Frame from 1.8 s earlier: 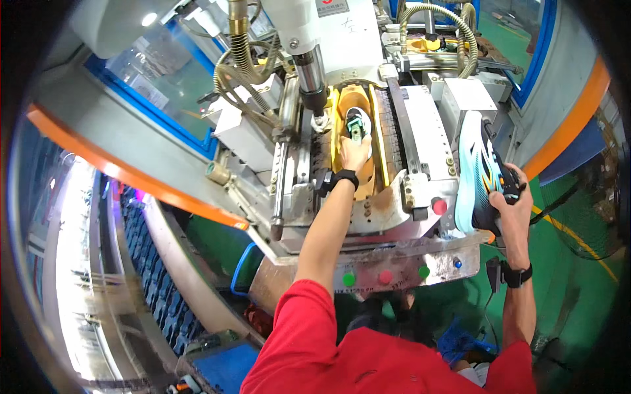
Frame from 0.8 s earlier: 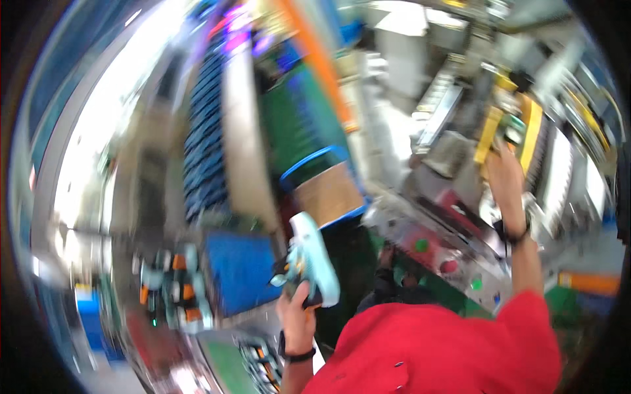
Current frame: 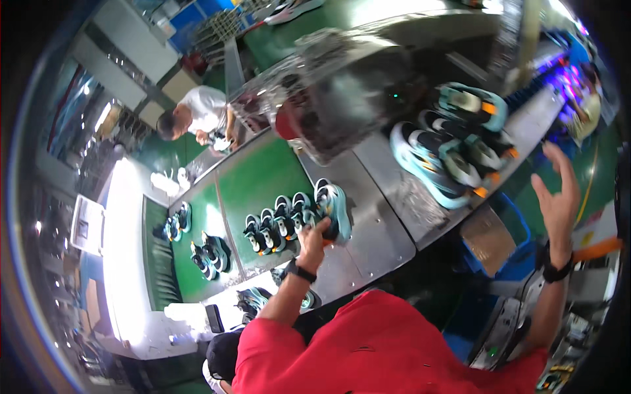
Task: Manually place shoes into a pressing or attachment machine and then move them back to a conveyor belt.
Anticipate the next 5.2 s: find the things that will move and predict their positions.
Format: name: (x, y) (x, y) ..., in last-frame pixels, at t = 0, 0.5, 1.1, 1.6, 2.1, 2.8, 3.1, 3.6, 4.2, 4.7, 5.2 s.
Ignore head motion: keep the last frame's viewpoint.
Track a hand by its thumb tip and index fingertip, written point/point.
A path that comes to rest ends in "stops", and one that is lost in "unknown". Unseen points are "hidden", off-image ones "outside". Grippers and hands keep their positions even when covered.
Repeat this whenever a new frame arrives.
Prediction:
black and turquoise sneaker: (332, 210) (265, 158) (251, 186) stops
black and turquoise sneaker: (471, 104) (504, 100) (536, 97) (569, 300) hidden hidden hidden hidden hidden hidden hidden
black and turquoise sneaker: hidden hidden hidden hidden hidden hidden hidden (519, 359) (382, 315) (314, 225) (315, 222)
black and turquoise sneaker: hidden hidden hidden hidden hidden hidden hidden hidden hidden (232, 14) (261, 17)
left hand: (326, 221)/(327, 220) (275, 166)/(265, 166) (314, 211)/(306, 202) (438, 277)/(452, 254) unknown
right hand: (540, 182)/(549, 152) (503, 124)/(485, 89) (561, 119)/(572, 113) (545, 328)/(562, 320) unknown

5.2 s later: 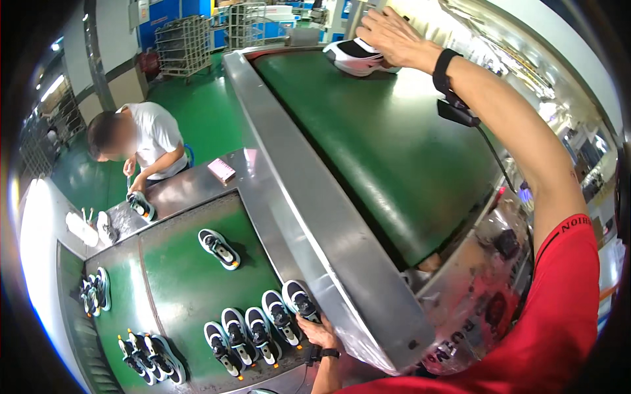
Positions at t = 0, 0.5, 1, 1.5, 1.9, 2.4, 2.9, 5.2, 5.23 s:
black and turquoise sneaker: (301, 301) (308, 328) stops
black and turquoise sneaker: (492, 328) (492, 328) (492, 328) (492, 328) (492, 328) (492, 328) (492, 328) outside outside
left hand: (320, 316)/(296, 314) (434, 360)/(432, 344) (541, 393)/(544, 384) unknown

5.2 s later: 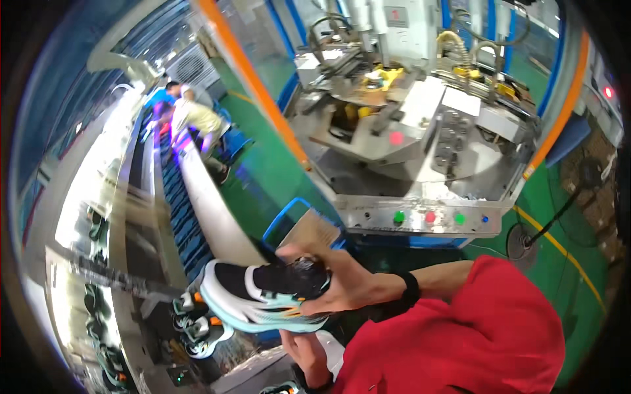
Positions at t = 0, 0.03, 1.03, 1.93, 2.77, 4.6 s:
black and turquoise sneaker: (264, 295) (282, 282) (531, 144) (422, 108) hidden hidden
black and turquoise sneaker: hidden hidden (449, 105) (357, 196) (322, 393) hidden
left hand: (302, 328)/(293, 314) (314, 315)/(304, 302) (452, 125)/(434, 118) (361, 231)/(349, 228) (340, 390)/(338, 387) (295, 393)/outside
right hand: (303, 310)/(282, 254) (320, 299)/(303, 242) (537, 148)/(543, 141) (421, 124)/(422, 111) (270, 202)/(262, 199) (229, 236)/(213, 303)

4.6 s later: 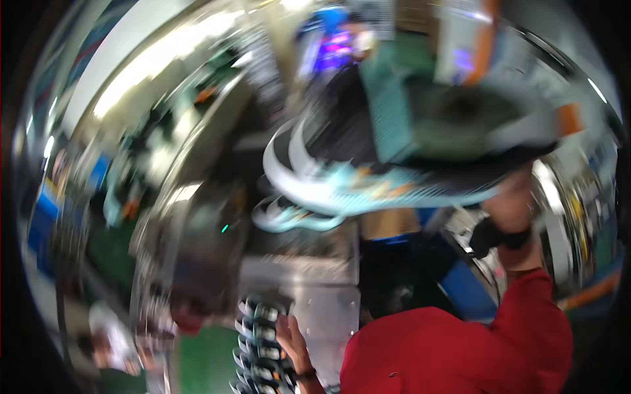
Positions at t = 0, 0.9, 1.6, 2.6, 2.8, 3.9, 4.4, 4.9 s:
black and turquoise sneaker: hidden (569, 216) (557, 219) (516, 231) (511, 233) (423, 344) (261, 377) (234, 357)
black and turquoise sneaker: (409, 143) (582, 268) (571, 222) (555, 209) (555, 209) hidden hidden hidden
left hand: (293, 315)/(276, 309) (561, 230)/(554, 230) (549, 218)/(547, 221) (493, 241)/(487, 241) (487, 244)/(481, 243) (409, 353)/(400, 347) (273, 375)/(271, 375) (245, 358)/(246, 358)
right hand: (527, 146)/(487, 167) (578, 279)/(582, 273) (576, 220)/(579, 224) (485, 263)/(488, 257) (542, 224)/(546, 219) (565, 166)/(561, 158) (359, 211)/(327, 191) (405, 175)/(396, 147)

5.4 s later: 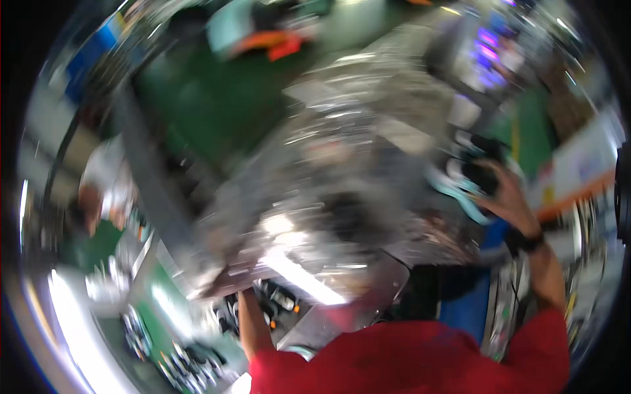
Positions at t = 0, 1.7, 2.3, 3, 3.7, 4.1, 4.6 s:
black and turquoise sneaker: hidden (581, 281) (524, 263) (352, 320) (173, 267) (172, 260) hidden
black and turquoise sneaker: (465, 185) (562, 290) (563, 280) hidden hidden hidden hidden
black and turquoise sneaker: hidden hidden hidden (234, 8) (197, 30) outside (619, 180)
left hand: (244, 259)/(248, 254) (555, 283)/(551, 281) (495, 283)/(490, 275) (334, 326)/(328, 322) (195, 264)/(180, 268) (255, 286)/(249, 280) (563, 238)/(549, 188)
right hand: (470, 197)/(474, 161) (564, 288)/(562, 294) (519, 284)/(520, 282) (534, 138)/(533, 127) outside outside unknown

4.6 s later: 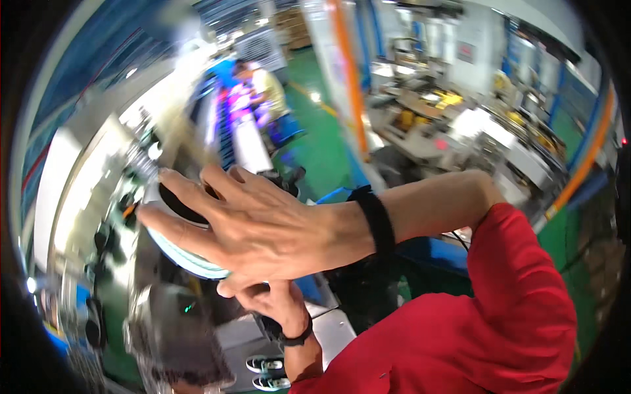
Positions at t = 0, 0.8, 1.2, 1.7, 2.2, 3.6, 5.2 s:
black and turquoise sneaker: hidden (513, 151) (485, 146) (461, 157) (411, 228) outside hidden
black and turquoise sneaker: (192, 231) (538, 187) (546, 184) (482, 152) (477, 144) hidden hidden
black and turquoise sneaker: (244, 242) (244, 242) (244, 242) (244, 242) (244, 242) hidden (314, 234)
left hand: (283, 268)/(242, 254) (510, 162)/(498, 163) (485, 159)/(476, 152) (449, 179)/(439, 175) (410, 253)/(399, 253) outside (288, 361)/(280, 361)
right hand: (228, 270)/(162, 193) (541, 195)/(542, 194) (550, 184)/(555, 182) (484, 149)/(490, 149) (450, 198)/(448, 196) (289, 164)/(271, 150) (338, 247)/(333, 211)

